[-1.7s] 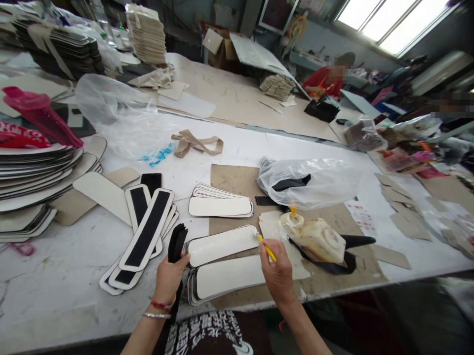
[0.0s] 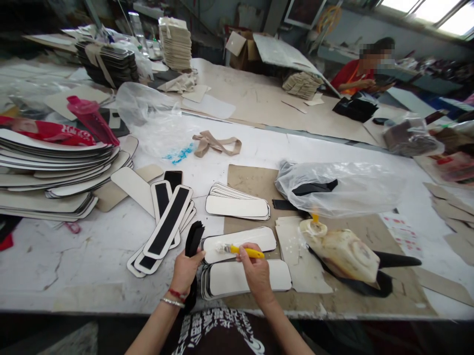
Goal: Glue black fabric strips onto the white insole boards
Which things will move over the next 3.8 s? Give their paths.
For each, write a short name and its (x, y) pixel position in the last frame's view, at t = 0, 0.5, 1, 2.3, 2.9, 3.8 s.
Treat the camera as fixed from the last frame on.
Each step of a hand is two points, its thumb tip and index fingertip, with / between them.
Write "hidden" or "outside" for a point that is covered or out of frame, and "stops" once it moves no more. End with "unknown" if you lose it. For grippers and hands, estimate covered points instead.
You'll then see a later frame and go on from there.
yellow glue brush: (243, 251) (281, 250) (303, 268) (266, 284) (256, 248) (218, 240)
bundle of black fabric strips: (193, 246) (193, 245) (183, 251) (227, 293) (184, 266) (198, 243)
black fabric strip: hidden hidden hidden (254, 259) (251, 265) (234, 253)
left hand: (206, 252)/(200, 252) (206, 252)/(200, 251) (198, 253)/(194, 255) (245, 310)/(242, 310) (202, 271)/(200, 274) (207, 248)/(201, 252)
right hand: (242, 248)/(242, 249) (279, 250)/(279, 247) (298, 267)/(298, 259) (262, 259)/(263, 258) (247, 255)/(256, 256) (219, 245)/(222, 244)

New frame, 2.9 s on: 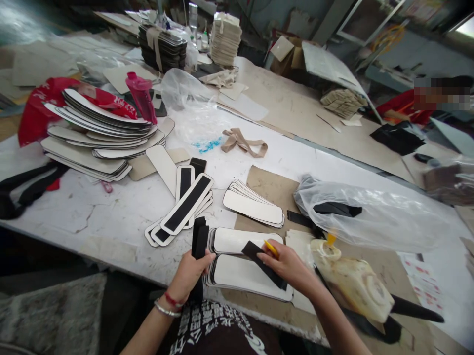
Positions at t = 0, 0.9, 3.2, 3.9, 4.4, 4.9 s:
yellow glue brush: (271, 248) (230, 232) (284, 237) (301, 241) (293, 244) (285, 246)
bundle of black fabric strips: (199, 246) (212, 230) hidden (213, 227) stops
black fabric strip: (263, 263) (244, 248) (248, 240) (253, 237) stops
left hand: (216, 255)/(210, 258) (220, 236)/(213, 239) unknown
right hand: (261, 253)/(269, 257) (230, 237)/(232, 237) (277, 241)/(284, 247) (294, 235)/(297, 248) (285, 242)/(290, 247) (289, 247)/(290, 235)

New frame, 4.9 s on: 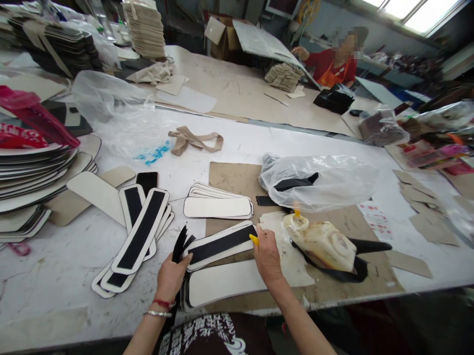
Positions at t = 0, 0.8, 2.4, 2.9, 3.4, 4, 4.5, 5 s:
yellow glue brush: (254, 240) (269, 234) (292, 294) (318, 286) (341, 287) (347, 281) (337, 290) (311, 306)
bundle of black fabric strips: (179, 250) (176, 252) hidden hidden (200, 321) (222, 323) (200, 305) (153, 307)
black fabric strip: (221, 245) (222, 246) (224, 274) (252, 279) (277, 284) (292, 282) (273, 279) (241, 287)
white insole board: (221, 246) (223, 247) (223, 273) (248, 278) (270, 282) (284, 280) (267, 277) (240, 284)
right hand: (258, 239)/(257, 226) (256, 234)/(267, 241) (281, 258)/(280, 259) (304, 258)/(300, 258) (334, 252)/(315, 257) (342, 251)/(327, 254) (322, 263)/(316, 264) (301, 274)/(298, 277)

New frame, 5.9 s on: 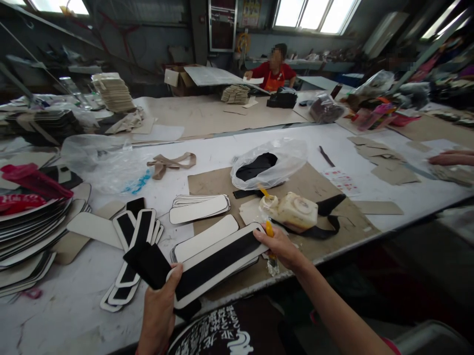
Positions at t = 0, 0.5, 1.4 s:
bundle of black fabric strips: (154, 270) (164, 267) (155, 283)
left hand: (183, 265)/(178, 264) (190, 263)/(181, 264) (182, 279)/(177, 271)
right hand: (254, 232)/(256, 238) (257, 233)/(261, 239) (251, 242)/(252, 246)

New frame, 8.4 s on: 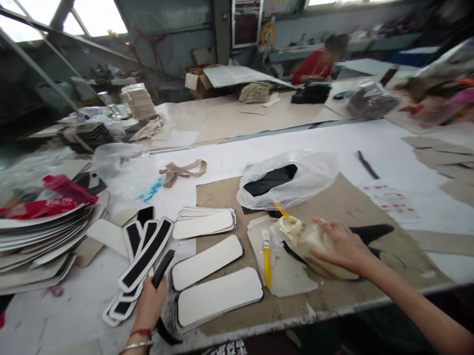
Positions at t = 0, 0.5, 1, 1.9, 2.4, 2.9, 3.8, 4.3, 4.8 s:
bundle of black fabric strips: (161, 274) (153, 274) (140, 274) (253, 226) (253, 226) (253, 226) (253, 226) hidden hidden
plastic glue jug with yellow spout: (317, 247) (327, 272) (314, 275) (324, 267) (320, 273) (328, 291) (329, 335) (328, 315) (326, 308)
right hand: (313, 248)/(315, 220) (325, 274)/(335, 242) (315, 279)/(331, 249) (325, 287)/(341, 255) (323, 292)/(344, 264) (331, 308)/(360, 285) (335, 348)/(369, 325) (331, 323)/(362, 303) (330, 316)/(358, 294)

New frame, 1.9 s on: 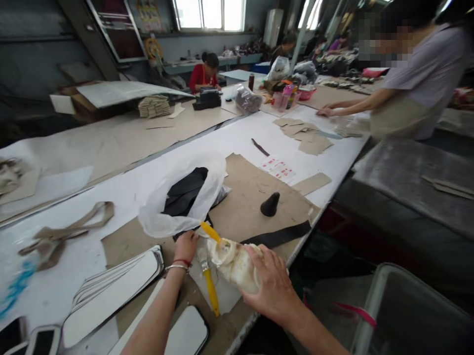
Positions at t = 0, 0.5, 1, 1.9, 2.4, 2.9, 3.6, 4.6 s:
plastic glue jug with yellow spout: (240, 267) (239, 275) (249, 290) (260, 337) (257, 313) (254, 306) (257, 317) (267, 329)
left hand: (195, 236)/(195, 239) (196, 238)/(196, 238) (195, 238)/(196, 237) (195, 238)/(196, 236) (197, 247)/(206, 232) (224, 273)/(225, 273) (198, 240)/(199, 243) (190, 235)/(193, 237)
right hand: (247, 286)/(247, 248) (248, 292)/(249, 256) (257, 303)/(263, 268) (268, 344)/(278, 302) (260, 319)/(272, 280) (257, 313)/(269, 273) (262, 329)/(274, 284) (273, 346)/(283, 296)

